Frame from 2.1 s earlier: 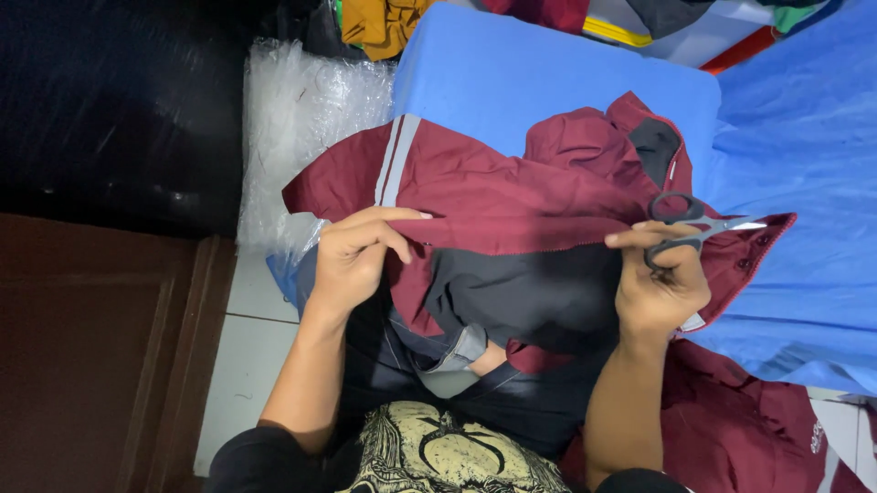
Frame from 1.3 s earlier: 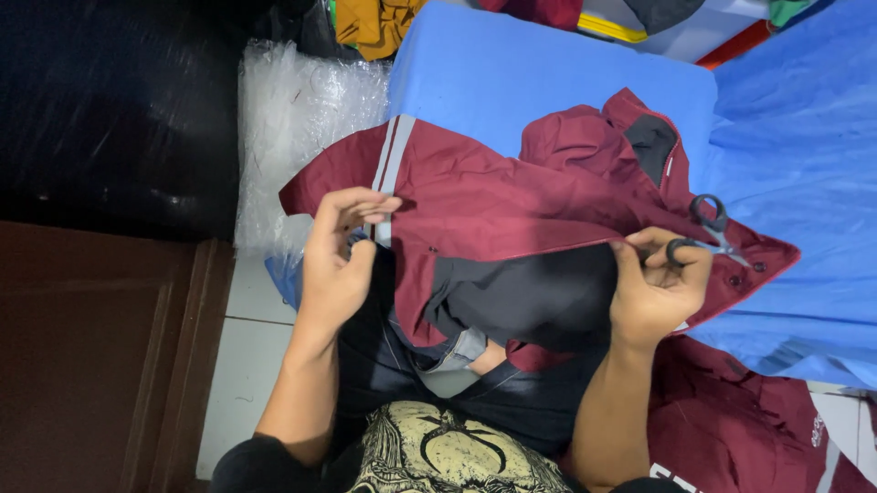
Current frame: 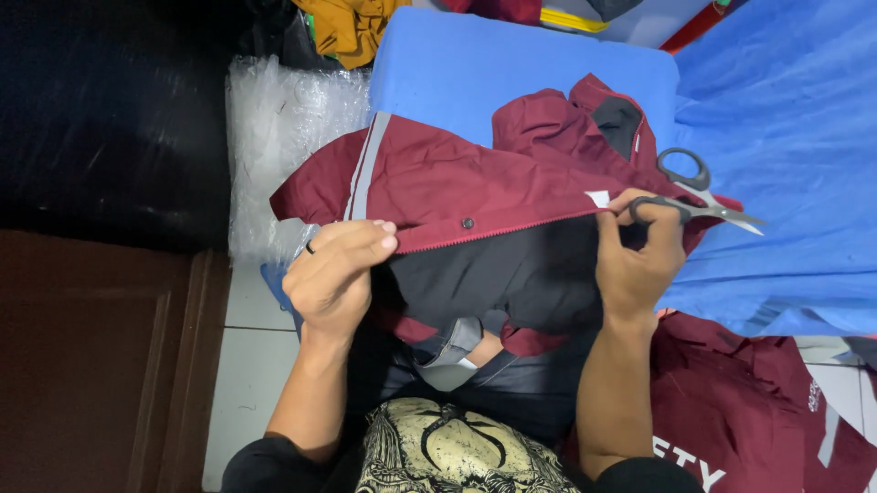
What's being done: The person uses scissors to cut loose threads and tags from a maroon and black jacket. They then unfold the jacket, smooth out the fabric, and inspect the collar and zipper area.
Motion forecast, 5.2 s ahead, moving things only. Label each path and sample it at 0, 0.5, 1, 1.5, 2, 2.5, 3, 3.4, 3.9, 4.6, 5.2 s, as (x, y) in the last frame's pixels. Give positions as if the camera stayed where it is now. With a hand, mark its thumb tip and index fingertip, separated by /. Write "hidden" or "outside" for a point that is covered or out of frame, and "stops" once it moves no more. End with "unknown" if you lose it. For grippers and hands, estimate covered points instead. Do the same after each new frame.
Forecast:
maroon and black jacket: (500, 205) (503, 218) (496, 223) (494, 211) (515, 209) (507, 210) (497, 222) (499, 227) (497, 253) (471, 234) (484, 214)
black-handled scissors: (699, 199) (680, 219) (630, 228) (600, 223) (603, 213) (606, 238) (614, 255) (620, 270) (629, 289) (564, 233) (476, 293)
left hand: (380, 232)/(400, 252) (402, 302)/(418, 301) (483, 285)/(493, 273) (497, 271)/(506, 269) (477, 244)/(494, 244) (524, 268)/(537, 258) (493, 300)/(500, 288) (463, 330)/(468, 279) (448, 274)/(443, 271) (271, 215)/(270, 223) (486, 288)/(493, 295)
right hand: (607, 200)/(618, 222) (591, 213)/(622, 235) (554, 254)/(603, 276) (528, 253)/(577, 265) (512, 257)/(575, 239) (546, 248)/(562, 236) (522, 234)/(528, 211) (546, 261)/(531, 240) (620, 328)/(596, 346) (555, 263)/(561, 283) (484, 316)/(463, 281)

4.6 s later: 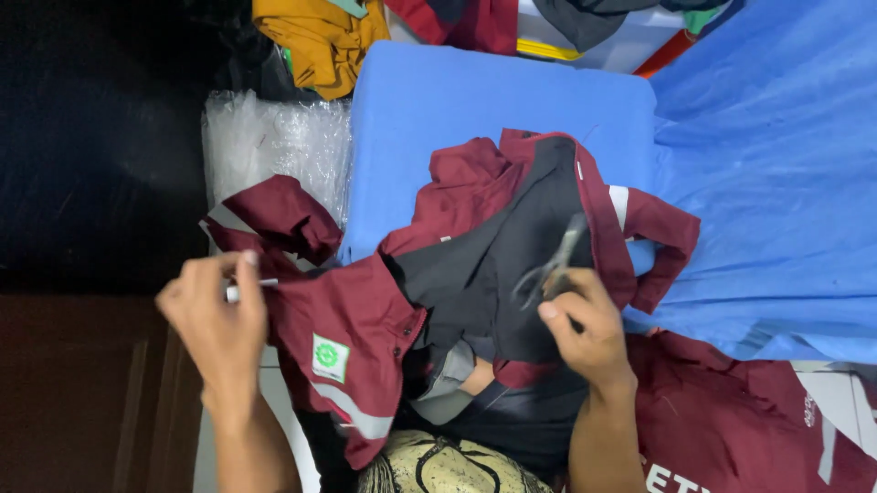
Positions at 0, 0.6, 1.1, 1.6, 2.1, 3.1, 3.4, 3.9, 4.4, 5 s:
maroon and black jacket: (459, 267) (470, 257) (478, 256) (464, 258) (459, 268) (483, 246) (496, 241) (490, 243) stops
black-handled scissors: (554, 268) (466, 337) (609, 209) (577, 123) (576, 123) hidden hidden hidden hidden hidden
left hand: (251, 259)/(250, 268) (475, 335)/(483, 341) (410, 254)/(417, 241) (404, 284)/(392, 250) (404, 300)/(414, 268) (316, 160)/(330, 169) (317, 191)/(271, 125) (309, 285)/(317, 287) (444, 344)/(439, 286) (443, 275)/(445, 282)
right hand: (545, 299)/(553, 318) (475, 359)/(452, 321) (581, 223)/(587, 225) (591, 136)/(603, 129) (470, 263)/(478, 250) (668, 88)/(696, 99) (507, 309)/(496, 319) (364, 383)/(372, 332) (509, 291)/(499, 271) (561, 274)/(546, 320)

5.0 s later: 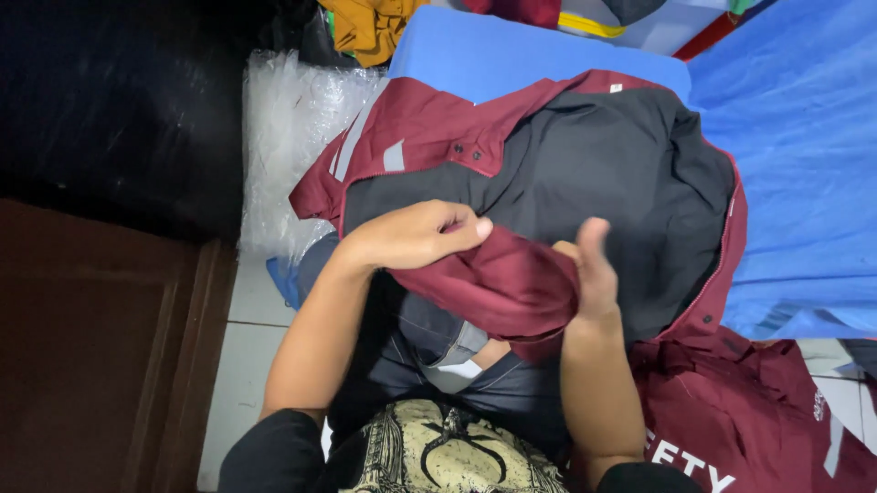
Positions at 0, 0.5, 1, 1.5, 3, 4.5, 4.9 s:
left hand: (483, 220)/(480, 234) (452, 181)/(435, 115) (443, 200)/(449, 139) (456, 216)/(468, 180) (493, 258)/(483, 254) (470, 233)/(480, 240) (431, 200)/(432, 196)
right hand: (591, 235)/(573, 281) (609, 282)/(612, 284) (529, 288)/(518, 261) (521, 240)/(491, 236) (537, 241)/(519, 250) (500, 237)/(493, 269) (468, 275)/(472, 267)

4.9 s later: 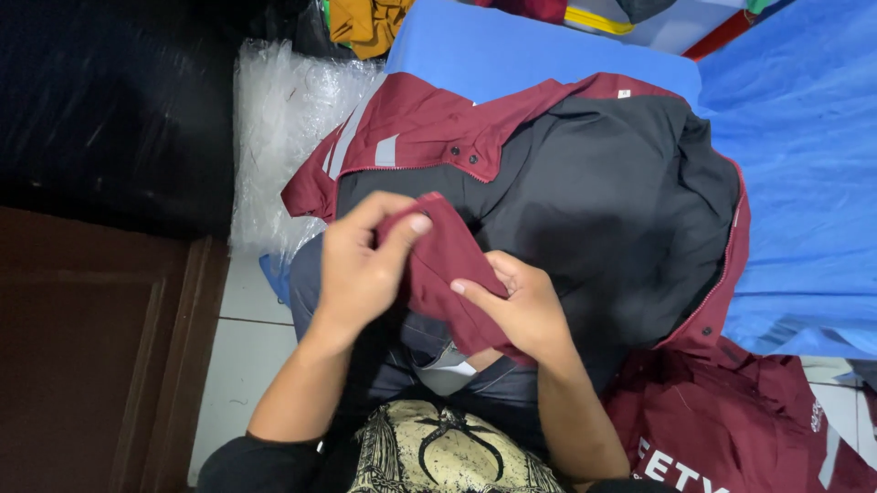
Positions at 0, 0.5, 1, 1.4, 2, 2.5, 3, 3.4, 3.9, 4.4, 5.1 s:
maroon and black jacket: (521, 212) (514, 218) (498, 231) (521, 222) (513, 222) (507, 214) (525, 212) (513, 206) (507, 204) (522, 194) (531, 202)
left hand: (421, 213)/(422, 210) (232, 156)/(231, 158) (212, 157)/(153, 118) (492, 245)/(493, 247) (285, 162)/(281, 203) (302, 159)/(286, 176) (532, 213)/(521, 233) (432, 179)/(422, 196) (384, 165)/(349, 188) (518, 190)/(527, 158) (555, 235)/(551, 188)
right hand: (461, 287)/(465, 277) (544, 277)/(531, 263) (611, 223)/(591, 218) (533, 238)/(508, 228) (672, 250)/(656, 232) (666, 214)/(649, 213) (578, 216)/(578, 200) (663, 263)/(662, 236) (689, 187)/(685, 205) (586, 182)/(578, 214) (589, 194)/(574, 226)

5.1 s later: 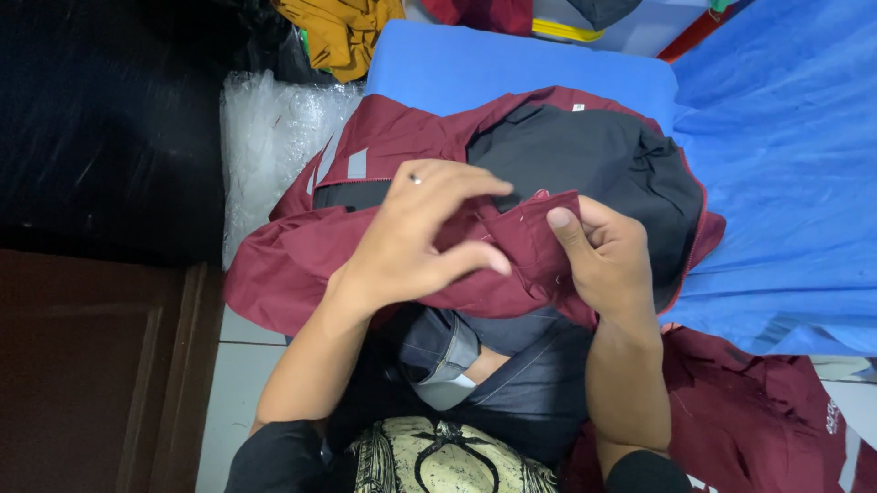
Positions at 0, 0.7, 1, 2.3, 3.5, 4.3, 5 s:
maroon and black jacket: (493, 212) (499, 209) (502, 206) (503, 198) (498, 213) (485, 212) (481, 214)
left hand: (509, 245)/(500, 198) (505, 263)/(498, 270) (507, 250)/(505, 238) (537, 268)/(514, 279) (495, 151)/(490, 152) (547, 368)/(545, 361) (429, 231)/(407, 211)
right hand: (549, 201)/(539, 233) (577, 196)/(555, 218) (558, 209)/(543, 226) (571, 221)/(547, 241) (654, 212)/(632, 223) (652, 191)/(630, 213) (715, 231)/(692, 247)

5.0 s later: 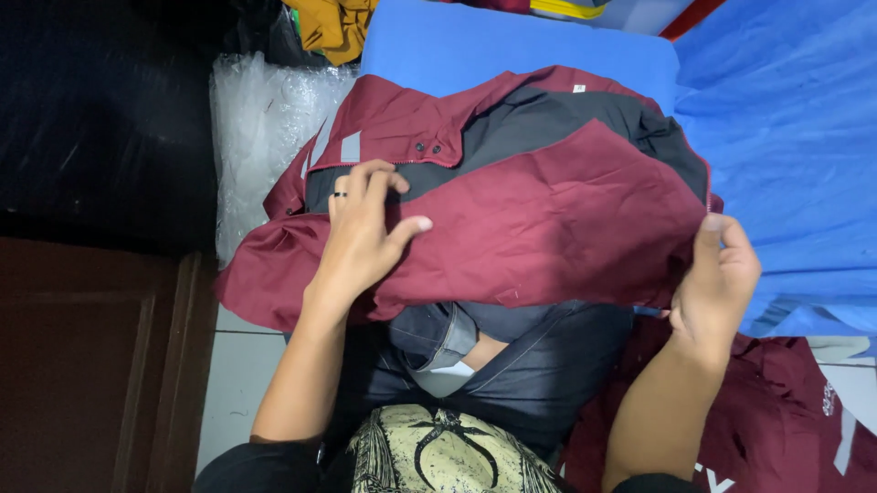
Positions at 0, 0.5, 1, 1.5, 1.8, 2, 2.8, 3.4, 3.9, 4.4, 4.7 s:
maroon and black jacket: (480, 199) (470, 206) (464, 208) (457, 214) (466, 219) (466, 221) (483, 239) (488, 236) (469, 248) (486, 248) (470, 237)
left hand: (427, 216)/(404, 195) (398, 219)/(384, 238) (445, 254)/(438, 265) (458, 271)/(451, 284) (468, 292)/(462, 297) (464, 328)/(460, 294) (401, 259)/(408, 264) (427, 155)/(406, 141) (360, 243)/(362, 246) (335, 146)/(309, 154) (376, 181)/(382, 167)
right hand: (718, 214)/(695, 231) (659, 231)/(666, 237) (527, 288)/(527, 291) (475, 311)/(470, 291) (488, 307)/(498, 316) (500, 295)/(511, 323) (698, 213)/(691, 219) (655, 158)/(664, 153) (643, 329)/(689, 328) (718, 197)/(766, 187) (708, 182)/(729, 208)

